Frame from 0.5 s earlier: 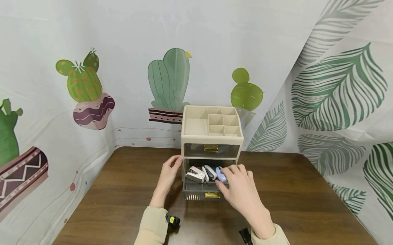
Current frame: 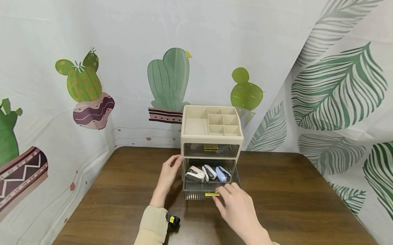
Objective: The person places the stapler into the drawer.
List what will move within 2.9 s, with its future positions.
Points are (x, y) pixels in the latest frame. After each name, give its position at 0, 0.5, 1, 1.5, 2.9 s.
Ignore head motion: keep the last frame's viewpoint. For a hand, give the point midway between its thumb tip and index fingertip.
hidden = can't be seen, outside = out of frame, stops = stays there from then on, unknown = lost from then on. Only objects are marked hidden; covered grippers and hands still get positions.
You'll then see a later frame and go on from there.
clear drawer with gold handle: (212, 182) (212, 182) (211, 175) (210, 168) hidden
right hand: (216, 196) (214, 196) (214, 185) (213, 174) unknown

